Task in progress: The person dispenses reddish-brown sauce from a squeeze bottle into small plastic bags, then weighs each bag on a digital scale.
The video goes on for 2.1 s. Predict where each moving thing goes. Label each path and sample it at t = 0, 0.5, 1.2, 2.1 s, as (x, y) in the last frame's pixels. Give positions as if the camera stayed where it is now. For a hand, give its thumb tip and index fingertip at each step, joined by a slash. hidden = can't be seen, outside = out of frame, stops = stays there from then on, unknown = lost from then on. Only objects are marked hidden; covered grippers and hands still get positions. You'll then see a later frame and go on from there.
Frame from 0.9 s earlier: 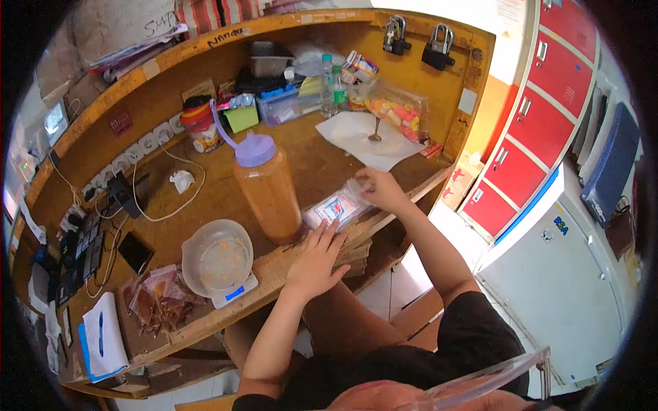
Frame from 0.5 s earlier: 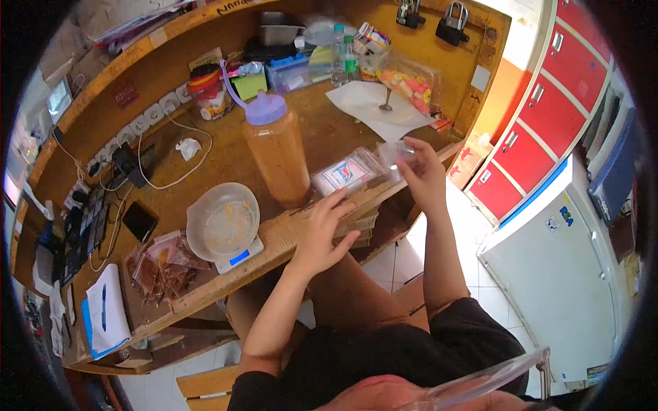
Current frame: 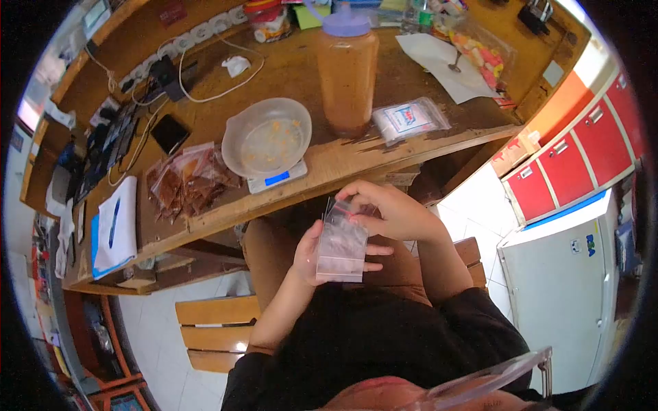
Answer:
stack of small clear zip bags: (342, 242) (336, 235) (315, 224) (321, 263)
left hand: (311, 213)/(368, 212) (319, 224)/(347, 216) (287, 209)/(325, 197) (318, 247)/(332, 229)
right hand: (355, 221)/(345, 201) (356, 204)/(351, 191) (329, 256)/(319, 237) (329, 244)/(315, 229)

